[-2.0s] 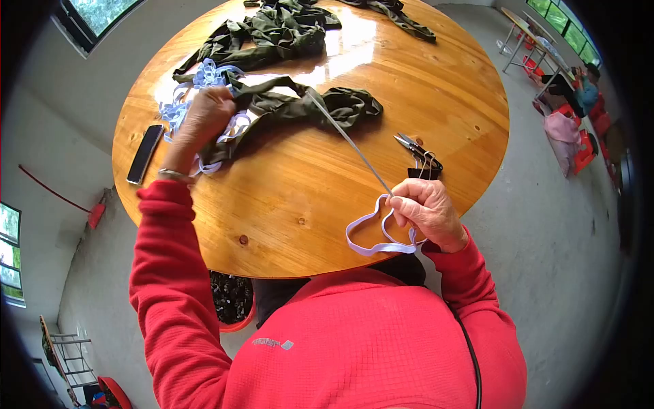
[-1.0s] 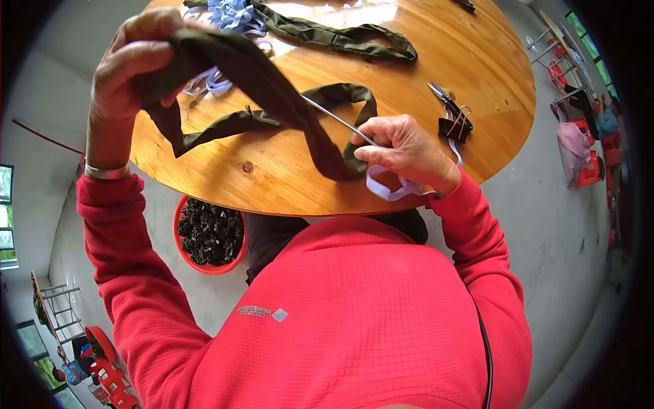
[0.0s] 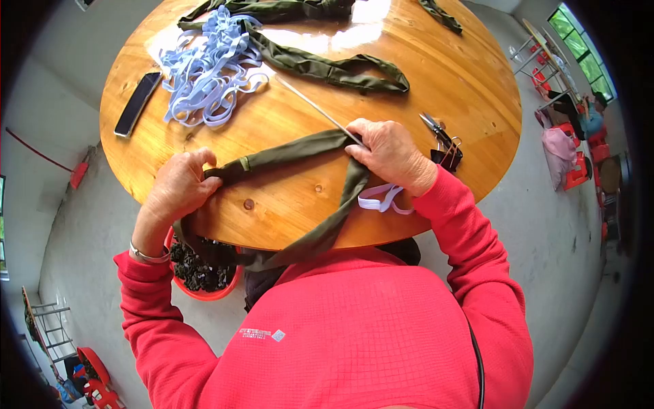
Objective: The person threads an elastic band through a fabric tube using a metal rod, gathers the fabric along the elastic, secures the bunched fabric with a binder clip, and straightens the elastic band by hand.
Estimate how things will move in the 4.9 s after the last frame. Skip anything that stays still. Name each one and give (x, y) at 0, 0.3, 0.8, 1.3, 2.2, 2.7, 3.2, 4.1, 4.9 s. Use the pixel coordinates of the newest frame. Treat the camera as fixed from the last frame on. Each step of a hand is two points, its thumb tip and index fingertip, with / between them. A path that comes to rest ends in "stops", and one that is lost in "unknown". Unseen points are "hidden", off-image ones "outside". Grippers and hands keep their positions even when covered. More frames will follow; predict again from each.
olive green fabric tube: (291, 153) (275, 128) (330, 137) (333, 158) (331, 166) (305, 134) (312, 135) (325, 151) (297, 148)
thin metal rod: (322, 110) (302, 79) (338, 115) (309, 150) (322, 113) (335, 112) (304, 124) (340, 123) (366, 182)
light blue elastic band: (382, 199) (378, 205) (384, 231) (381, 245) (388, 243) (371, 243) (350, 225) (359, 234) (419, 267)
left hand: (212, 182)/(211, 168) (156, 115)/(160, 109) (255, 121)/(272, 123) (309, 94)/(312, 113) (312, 162)/(331, 148) (175, 24)/(201, 9) (296, 142)/(296, 168) (330, 174)/(328, 189) (276, 142)/(273, 160)
right hand: (351, 144)/(354, 136) (338, 140)/(343, 141) (363, 173)/(368, 174) (357, 212)/(361, 202) (358, 186)/(357, 180) (362, 186)/(370, 186) (343, 194)/(353, 192) (353, 169)/(355, 174) (427, 247)/(417, 230)

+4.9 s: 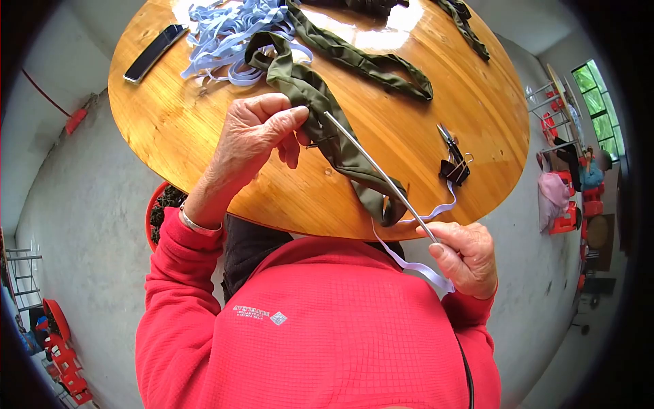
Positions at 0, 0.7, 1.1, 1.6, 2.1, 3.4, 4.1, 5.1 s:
olive green fabric tube: (325, 123) (330, 123) (333, 129) (336, 141) (353, 149) (324, 147) (339, 166) (329, 165)
thin metal rod: (383, 174) (377, 183) (382, 188) (395, 208) hidden hidden hidden hidden
light blue elastic band: (421, 268) (419, 269) (420, 270) (401, 264) (425, 267) (409, 236) (401, 246) (398, 228)
left hand: (305, 111)/(296, 129) (316, 130)/(305, 142) (330, 152)/(318, 159) (388, 220)/(381, 225) (269, 104)/(266, 41) (252, 116)/(261, 109) (307, 163)/(314, 155) (264, 142)/(257, 135)
right hand: (431, 249)/(425, 231) (424, 247)/(417, 230) (425, 248)/(419, 230) (395, 219)/(396, 173) (430, 217)/(429, 207) (412, 189)/(411, 184) (366, 188)/(369, 187) (405, 172)/(406, 183)

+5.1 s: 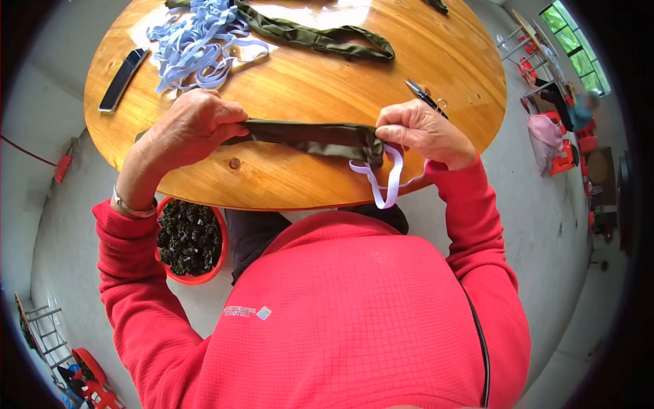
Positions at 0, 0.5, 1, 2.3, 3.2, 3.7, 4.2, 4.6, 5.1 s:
olive green fabric tube: (301, 136) (284, 136) (307, 141) (308, 131) (272, 108) (298, 134) (290, 142) (305, 162) (291, 135)
light blue elastic band: (384, 182) (377, 180) (361, 188) (380, 189) (408, 173) (388, 177) (396, 190) (362, 194) (302, 161)
left hand: (237, 130)/(229, 125) (250, 136)/(252, 130) (293, 147)/(291, 144) (281, 138)/(278, 134) (180, 111)/(182, 111) (276, 131)/(273, 122) (232, 143)/(227, 149) (292, 140)/(292, 142) (219, 131)/(211, 139)
right hand: (377, 126)/(381, 137) (360, 126)/(367, 128) (318, 140)/(318, 139) (331, 136)/(321, 131) (378, 120)/(373, 115) (312, 125)/(325, 118) (377, 124)/(381, 126) (317, 133)/(327, 133) (375, 127)/(385, 139)

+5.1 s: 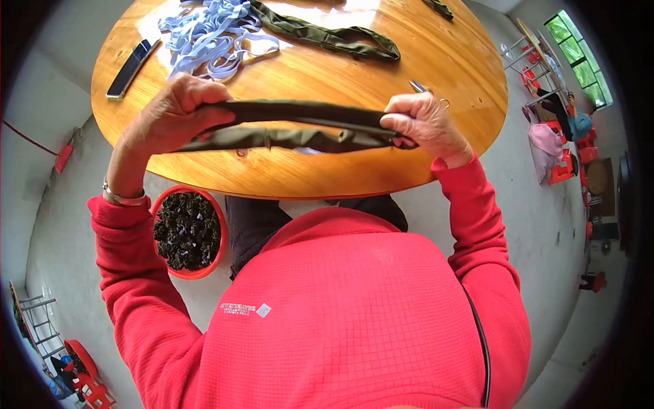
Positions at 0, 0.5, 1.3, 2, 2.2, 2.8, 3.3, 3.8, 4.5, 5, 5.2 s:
olive green fabric tube: (301, 123) (288, 136) (314, 125) (288, 129) (290, 120) (301, 128) (326, 128) (315, 124) (321, 131) (332, 145) (323, 140)
light blue elastic band: (310, 150) (332, 157) (350, 136) (363, 120) (346, 123) (280, 139) (282, 135) stops
left hand: (232, 115)/(223, 123) (277, 119)/(272, 121) (294, 132)/(294, 131) (242, 122)/(239, 121) (258, 115)/(253, 115) (235, 124)/(229, 133) (294, 122)/(287, 125) (241, 100)/(268, 103) (286, 126)/(287, 119) (288, 134)/(281, 131) (253, 118)/(245, 119)
right hand: (381, 121)/(390, 132) (318, 120)/(328, 116) (329, 125)/(336, 130) (367, 138)/(364, 134) (361, 108)/(368, 77) (396, 115)/(397, 122) (359, 135)/(353, 124) (395, 122)/(384, 112) (365, 132)/(354, 119) (371, 142)/(363, 133) (400, 136)/(396, 134)

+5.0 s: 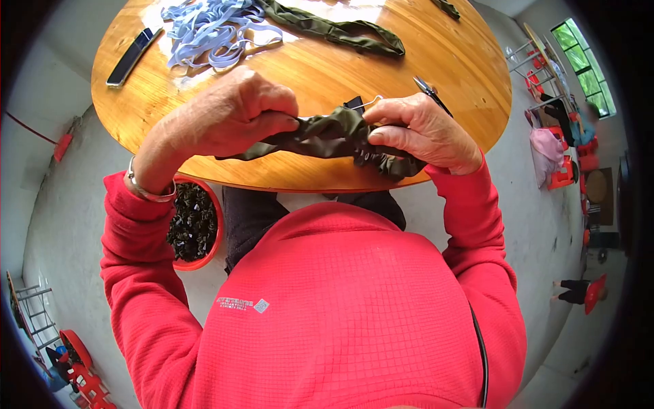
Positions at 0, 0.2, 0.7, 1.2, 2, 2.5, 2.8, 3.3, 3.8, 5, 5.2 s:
olive green fabric tube: (332, 137) (324, 132) (303, 134) (304, 136) (311, 142) (284, 141) (274, 139) (301, 135) (277, 147) (282, 155) (285, 155)
light blue elastic band: (284, 124) (284, 125) hidden hidden (319, 120) (314, 120) (293, 117) (298, 116) (282, 125) (288, 130) (289, 128)
left hand: (287, 124)/(281, 121) (251, 106)/(244, 107) (281, 101)/(293, 102) (266, 123)/(268, 120) (297, 124)/(296, 131) (236, 148)/(216, 106) (244, 150)/(238, 121) (277, 139)/(280, 126) (238, 146)/(244, 120) (246, 141)/(253, 142) (245, 141)/(251, 144)
right hand: (373, 136)/(365, 126) (402, 130)/(398, 129) (351, 125)/(355, 122) (374, 133)/(365, 131) (356, 144)/(345, 132) (349, 145)/(329, 127) (342, 146)/(320, 129) (334, 143)/(303, 116) (330, 147)/(313, 135) (336, 156)/(315, 142) (338, 158)/(317, 146)

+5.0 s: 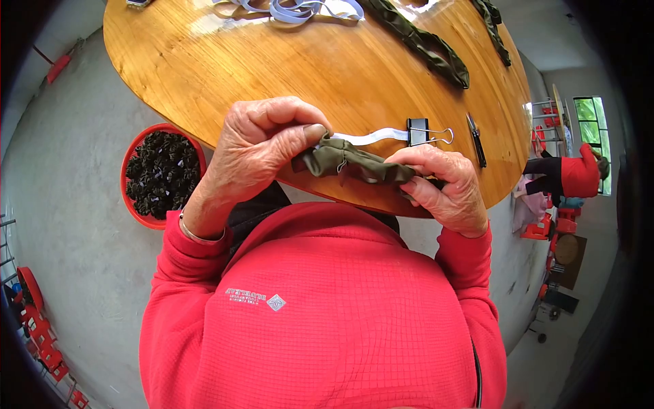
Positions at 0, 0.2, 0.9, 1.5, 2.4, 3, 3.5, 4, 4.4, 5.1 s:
olive green fabric tube: (353, 164) (359, 166) (382, 161) (376, 156) (361, 160) (353, 169) (361, 160) (400, 192) (428, 222) (441, 225)
thin metal rod: hidden hidden hidden hidden hidden hidden (333, 133) (371, 141) (352, 88) (339, 3)
light blue elastic band: (370, 137) (373, 136) (404, 140) (401, 140) (380, 136) (382, 139) (394, 138) (396, 155) (398, 173) hidden
left hand: (317, 132)/(323, 136) (317, 133)/(321, 138) (328, 144)/(342, 111) (333, 141)/(359, 131) (319, 137)/(333, 133) (331, 130)/(334, 147) (320, 132)/(356, 132) (398, 144)/(410, 139) (304, 8)/(354, 39) unknown
right hand: (404, 183)/(393, 162) (407, 186)/(394, 167) (421, 183)/(416, 166) (407, 184)/(400, 164) (403, 186)/(392, 167) (399, 192)/(388, 175) (405, 181)/(395, 163) (425, 178)/(391, 182) (435, 214)/(418, 223) (440, 236)/(416, 207)

